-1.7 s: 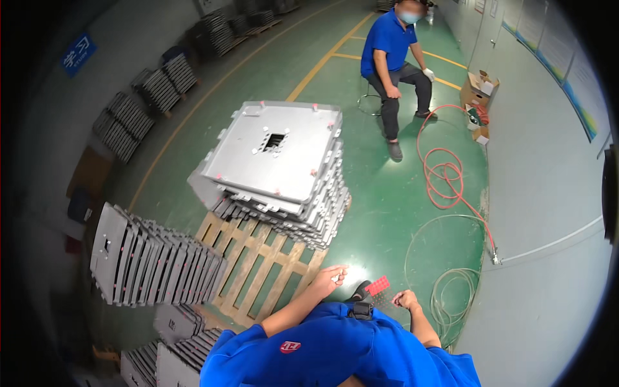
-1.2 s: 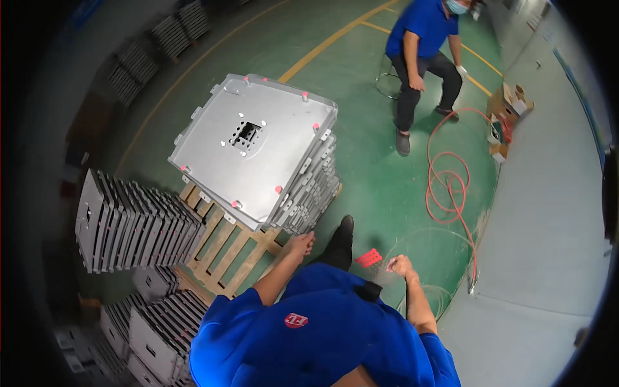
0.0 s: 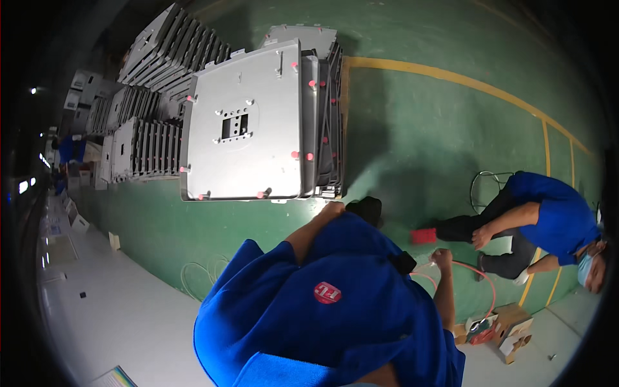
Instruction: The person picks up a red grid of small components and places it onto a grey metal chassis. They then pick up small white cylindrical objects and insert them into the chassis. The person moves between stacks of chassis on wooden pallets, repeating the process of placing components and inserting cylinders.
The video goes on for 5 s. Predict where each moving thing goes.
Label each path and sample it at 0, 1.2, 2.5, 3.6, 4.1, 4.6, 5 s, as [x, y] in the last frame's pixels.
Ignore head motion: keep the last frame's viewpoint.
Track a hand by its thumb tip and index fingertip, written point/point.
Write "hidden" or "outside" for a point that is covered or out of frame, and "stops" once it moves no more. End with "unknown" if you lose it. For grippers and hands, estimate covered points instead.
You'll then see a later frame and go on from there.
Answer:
clear sheet of red dot stickers: [425, 240] [477, 133] [446, 30] outside outside outside outside
handful of small white cylinders: hidden hidden [351, 26] hidden [264, 8] hidden hidden
left hand: [341, 212]/[340, 212] [409, 85]/[410, 88] [347, 22]/[351, 25] [328, 31]/[331, 28] [259, 9]/[260, 9] [243, 11]/[243, 12] [223, 19]/[228, 17]
right hand: [433, 255]/[433, 256] [486, 149]/[489, 151] [457, 38]/[459, 38] outside outside outside outside

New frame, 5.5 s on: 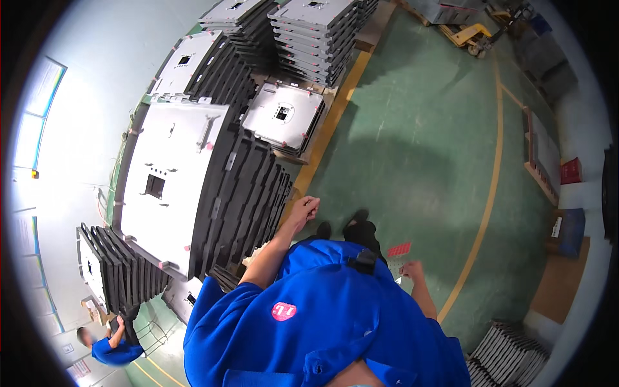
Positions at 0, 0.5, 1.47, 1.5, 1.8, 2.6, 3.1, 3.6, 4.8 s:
clear sheet of red dot stickers: [399, 256] [436, 199] [397, 104] [398, 102] [429, 112] [402, 101] [426, 116] [426, 92] [378, 26]
left hand: [317, 198]/[317, 204] [344, 124]/[349, 131] [372, 66]/[375, 72] [377, 67]/[379, 73] [417, 71]/[420, 76] [434, 107]/[431, 108] [431, 107]/[430, 108] [398, 69]/[395, 71] [351, 16]/[355, 18]
right hand: [404, 269]/[403, 269] [438, 190]/[437, 191] [397, 101]/[399, 105] [399, 99]/[400, 103] [434, 106]/[433, 107] [406, 105]/[406, 107] [435, 113]/[435, 116] [436, 92]/[435, 93] [381, 17]/[382, 20]

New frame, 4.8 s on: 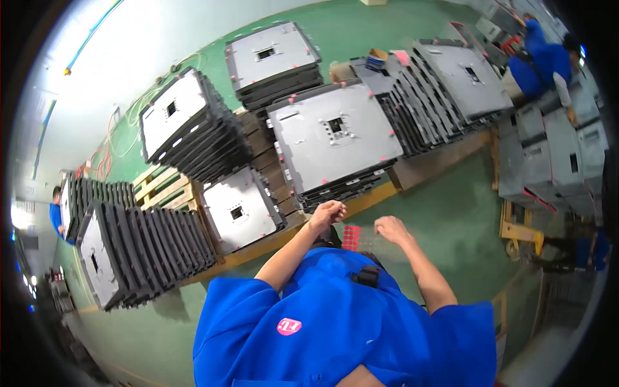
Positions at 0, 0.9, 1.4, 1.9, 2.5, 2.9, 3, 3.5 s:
clear sheet of red dot stickers: [360, 239] [397, 174] [381, 181] [367, 152] [317, 185] [267, 222] [267, 225] [253, 228]
left hand: [339, 203]/[343, 208] [394, 149]/[390, 153] [352, 164]/[356, 171] [330, 182]/[336, 189] [327, 190]/[330, 189] [278, 225]/[282, 219] [275, 229]/[278, 222] [261, 223]/[264, 220]
right hand: [381, 228]/[380, 231] [421, 156]/[417, 152] [402, 169]/[397, 167] [399, 156]/[396, 153] [351, 167]/[347, 165] [373, 177]/[369, 178] [388, 180]/[385, 181] [428, 190]/[428, 192]

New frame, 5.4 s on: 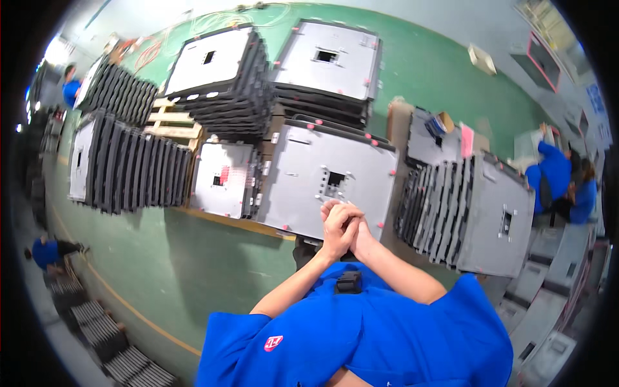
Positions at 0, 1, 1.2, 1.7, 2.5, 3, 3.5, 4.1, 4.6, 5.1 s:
left hand: [354, 219]/[357, 213] [318, 248]/[318, 243] [307, 260]/[305, 257] [306, 269]/[304, 267] [316, 268]/[315, 268] [313, 297]/[312, 296] [283, 306]/[284, 298] unknown
right hand: [347, 214]/[344, 203] [417, 158]/[414, 158] [427, 149]/[423, 149] [451, 114]/[449, 118] [399, 182]/[397, 186] [389, 236]/[390, 240] [362, 300]/[368, 298] [374, 326]/[373, 324] [392, 335]/[391, 336] [341, 320]/[342, 316]

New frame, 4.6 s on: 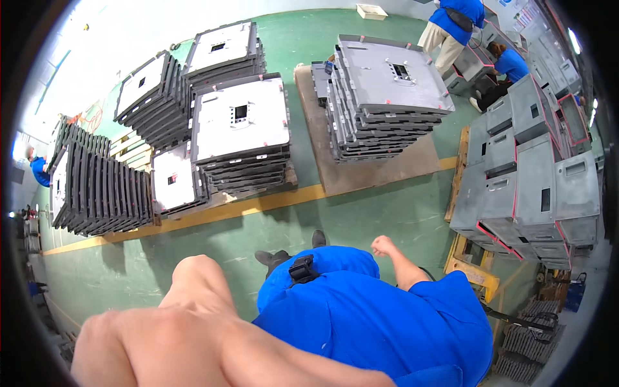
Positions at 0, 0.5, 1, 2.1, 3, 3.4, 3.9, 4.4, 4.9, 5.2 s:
grey metal chassis panel: [395, 74] [395, 74] [395, 74] [384, 47] [384, 57] [392, 77] [392, 77] [392, 76] [380, 68] [367, 64]
left hand: outside [105, 366]/[96, 349] [229, 278]/[230, 277] [273, 308]/[275, 308] [271, 304]/[273, 305] [274, 305]/[276, 306] [274, 299]/[275, 300] [276, 304]/[277, 305] [282, 306]/[283, 306] [285, 309]/[287, 309]
right hand: [372, 246]/[373, 248] [297, 235]/[298, 232] [329, 170]/[331, 166] [379, 75]/[392, 75] [372, 83]/[384, 82] [364, 107]/[371, 104] [385, 107]/[378, 120] [391, 95]/[383, 103] [399, 75]/[395, 78] [401, 74]/[397, 77]

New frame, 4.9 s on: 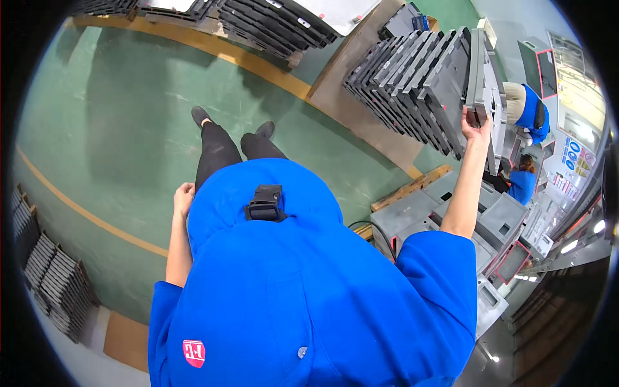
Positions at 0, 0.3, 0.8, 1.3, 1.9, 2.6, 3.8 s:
grey metal chassis panel: [490, 95] [488, 81] [491, 76] [476, 94] [482, 92] [482, 92] hidden
left hand: [193, 186]/[193, 186] [194, 190]/[195, 191] [195, 186]/[195, 187] [192, 180]/[192, 181] [176, 149]/[179, 150] [170, 195]/[174, 196] [124, 165]/[128, 167]
right hand: [486, 110]/[480, 106] [488, 111]/[482, 107] [492, 115]/[485, 111] [457, 110]/[447, 104] [271, 135]/[276, 135] [187, 87]/[195, 84] [74, 70]/[76, 69]

